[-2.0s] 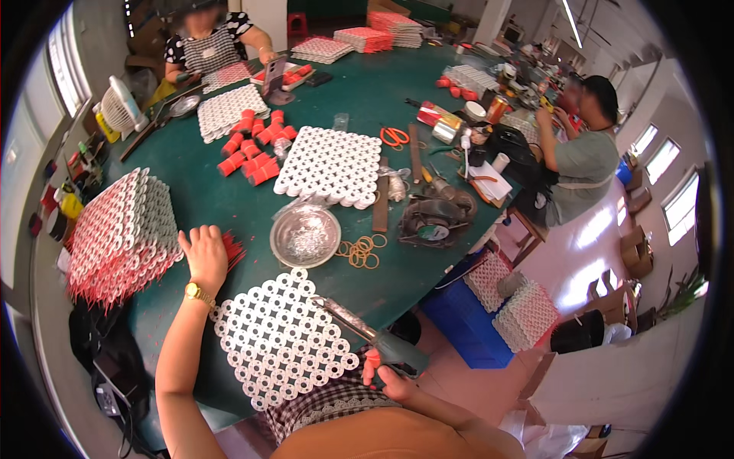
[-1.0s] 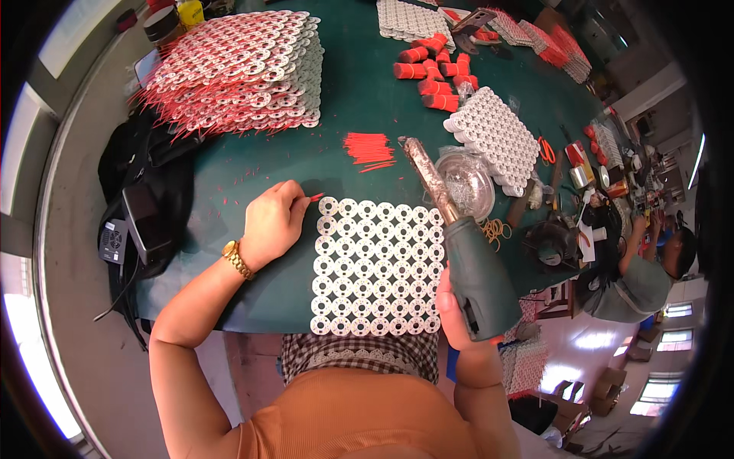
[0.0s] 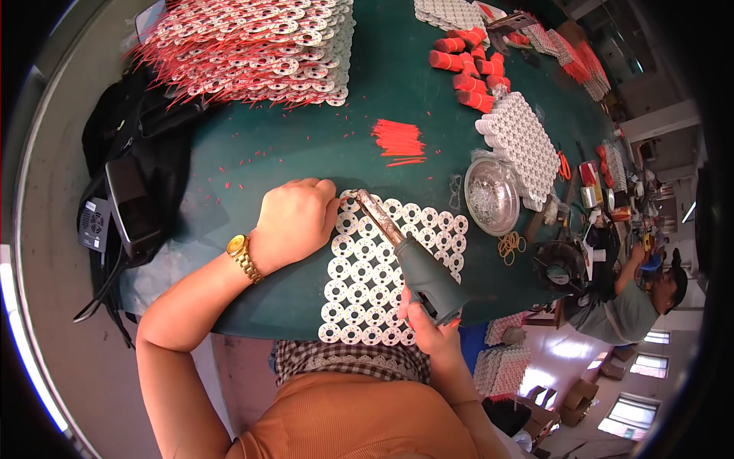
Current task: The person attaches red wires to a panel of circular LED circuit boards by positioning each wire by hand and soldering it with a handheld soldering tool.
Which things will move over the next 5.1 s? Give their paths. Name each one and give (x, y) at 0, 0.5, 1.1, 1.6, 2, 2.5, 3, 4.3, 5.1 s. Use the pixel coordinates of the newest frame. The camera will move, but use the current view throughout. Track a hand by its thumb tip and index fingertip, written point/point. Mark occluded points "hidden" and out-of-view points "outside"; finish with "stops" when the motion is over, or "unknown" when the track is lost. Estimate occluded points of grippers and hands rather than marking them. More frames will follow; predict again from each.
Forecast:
dark green soldering gun: (415, 258) (411, 260) (405, 261) (411, 266) (419, 266) (412, 266) (408, 269) (425, 276) (409, 278)
small bunch of red wires: (343, 200) (343, 201) (343, 200) (340, 200) (345, 195) (341, 210) (343, 210) (339, 214) (337, 216)
left hand: (332, 201)/(321, 204) (332, 203)/(318, 205) (333, 204)/(320, 205) (336, 204)/(321, 203) (339, 197)/(323, 198) (336, 211)/(323, 210) (334, 209)/(323, 210) (338, 218)/(322, 217) (331, 219)/(319, 218)
right hand: (406, 305)/(404, 291) (396, 311)/(402, 295) (393, 308)/(399, 288) (393, 308)/(405, 285) (398, 314)/(406, 294) (399, 316)/(407, 286) (397, 312)/(407, 290) (408, 324)/(409, 314) (398, 328)/(404, 308)

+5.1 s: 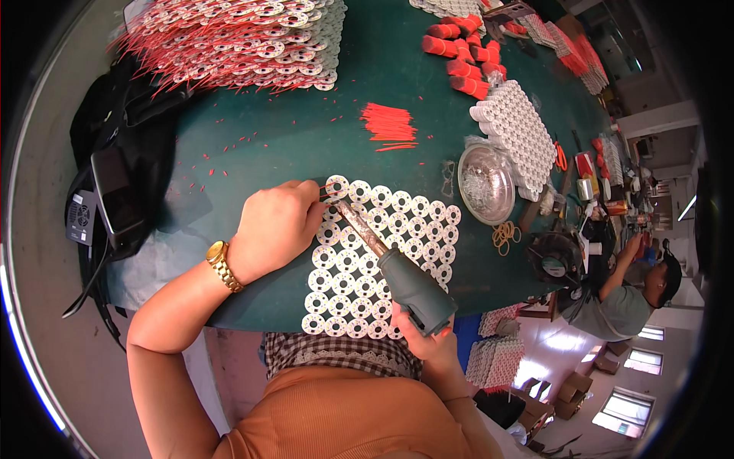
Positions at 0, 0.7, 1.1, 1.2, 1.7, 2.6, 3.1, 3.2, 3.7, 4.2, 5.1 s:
dark green soldering gun: (399, 267) (405, 272) (400, 270) (400, 270) (398, 271) (414, 263) (420, 274) (413, 277) (404, 281) (399, 281) (448, 276)
right hand: (388, 320)/(394, 299) (388, 321)/(396, 296) (386, 321)/(396, 294) (386, 319)/(395, 294) (385, 320)/(394, 293) (400, 308)/(402, 297) (400, 319)/(403, 306) (397, 322)/(402, 307) (393, 325)/(399, 304) (389, 325)/(397, 303) (441, 341)/(422, 295)

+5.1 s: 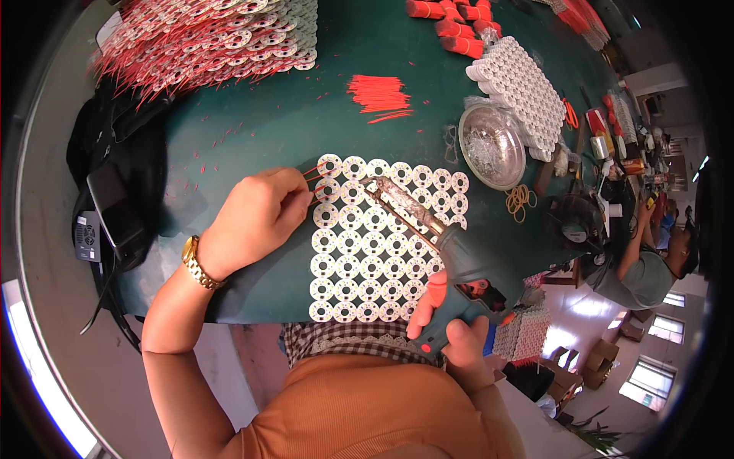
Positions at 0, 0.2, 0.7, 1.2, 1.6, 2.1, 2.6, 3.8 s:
dark green soldering gun: (456, 250) (428, 247) (409, 245) (408, 244) (405, 246) (405, 252) (398, 252) (406, 250)
right hand: (452, 323)/(432, 273) (418, 315)/(404, 269) (397, 311)/(390, 268) (396, 309)/(389, 269) (390, 309)/(386, 272) (388, 315)/(386, 287) (382, 316)/(390, 286) (394, 307)/(394, 272)

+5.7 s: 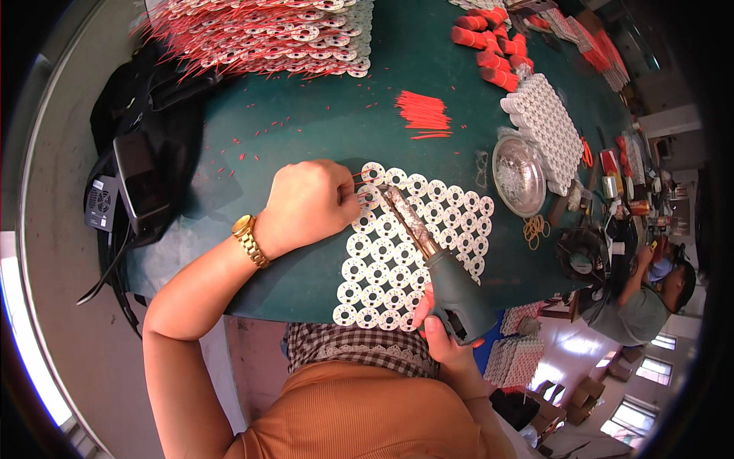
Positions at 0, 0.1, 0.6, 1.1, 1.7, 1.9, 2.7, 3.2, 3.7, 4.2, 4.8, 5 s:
dark green soldering gun: (445, 271) (445, 269) (462, 273) (477, 282) (498, 272) (501, 275) (496, 299) (505, 281) (518, 280) (476, 283) (423, 300) (413, 304)
small bunch of red wires: (361, 193) (361, 194) (354, 194) (349, 190) (326, 183) (342, 202) (343, 205) (290, 164) (369, 203) (351, 214) (359, 223) (360, 222)
left hand: (347, 199)/(339, 198) (347, 200)/(339, 198) (349, 197)/(342, 192) (342, 189)/(336, 186) (324, 186)/(324, 180) (336, 202)/(335, 196) (333, 200)/(333, 190) (283, 176)/(287, 172) (365, 202)/(369, 198) (346, 220)/(338, 218) (346, 218)/(348, 217) (348, 222)/(346, 221)
right hand: (419, 315)/(425, 290) (419, 318)/(430, 284) (438, 322)/(439, 285) (452, 326)/(447, 286) (473, 303)/(472, 270) (475, 303)/(476, 272) (460, 326)/(470, 290) (475, 311)/(475, 274) (489, 306)/(491, 275) (461, 333)/(449, 291) (400, 344)/(396, 322) (390, 343)/(399, 326)

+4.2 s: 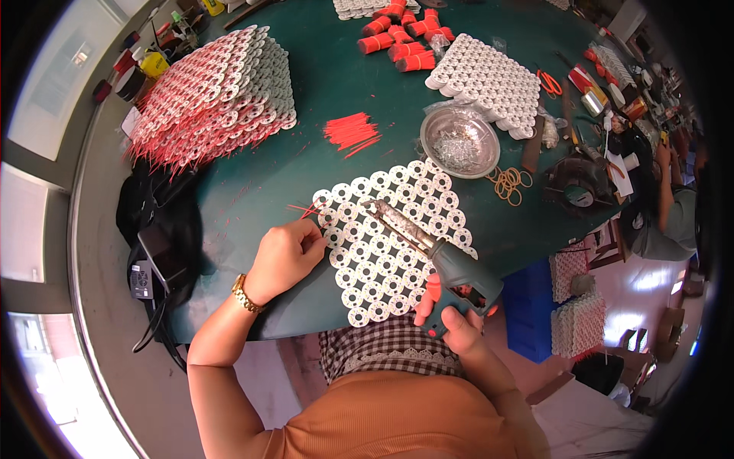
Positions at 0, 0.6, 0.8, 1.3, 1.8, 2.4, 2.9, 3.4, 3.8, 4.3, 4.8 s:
dark green soldering gun: (450, 260) (416, 293) (412, 300) (415, 298) (433, 300) (446, 274) (468, 277) (458, 275) (453, 271) (423, 290) (421, 291)
white LED circuit board panel: (390, 239) (390, 239) (390, 239) (390, 239) (390, 239) (409, 232) stops
small bunch of red wires: hidden hidden hidden hidden hidden hidden (345, 125) (331, 132) (341, 237) stops
left hand: (322, 244)/(316, 244) (322, 242)/(321, 241) (324, 245)/(319, 245) (322, 243)/(321, 242) (325, 244)/(320, 244) (349, 258)/(344, 212) (339, 133)/(334, 136) (332, 136)/(326, 133) (332, 244)/(324, 242) (335, 247)/(326, 248) (338, 246)/(329, 247)
right hand: (445, 314)/(430, 276) (403, 340)/(397, 321) (401, 342)/(402, 324) (403, 341)/(405, 318) (404, 339)/(411, 312) (430, 313)/(425, 291) (453, 314)/(443, 289) (446, 314)/(436, 291) (439, 314)/(429, 287) (408, 331)/(413, 305) (407, 334)/(415, 311)

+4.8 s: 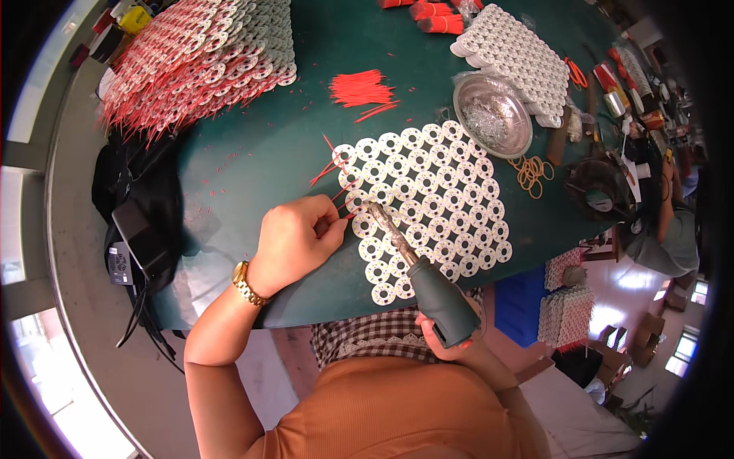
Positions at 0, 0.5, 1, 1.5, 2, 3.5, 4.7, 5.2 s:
dark green soldering gun: (428, 279) (441, 286) (434, 289) (430, 302) (425, 303) (435, 310) (433, 312) (494, 245)
small bunch of red wires: (349, 217) (349, 217) (354, 226) (354, 225) (354, 226) (364, 232) (363, 234) (347, 216)
left hand: (340, 224)/(330, 225) (341, 224)/(331, 223) (348, 231)/(336, 233) (349, 231)/(336, 235) (347, 232)/(335, 235) (352, 236)/(348, 236) (355, 237)/(348, 238) (339, 214)/(336, 205)
right hand: (410, 324)/(421, 300) (417, 313)/(422, 291) (409, 323)/(413, 297) (415, 326)/(413, 310) (407, 346)/(413, 314) (423, 322)/(418, 312) (427, 339)/(430, 305) (504, 300)/(457, 265)

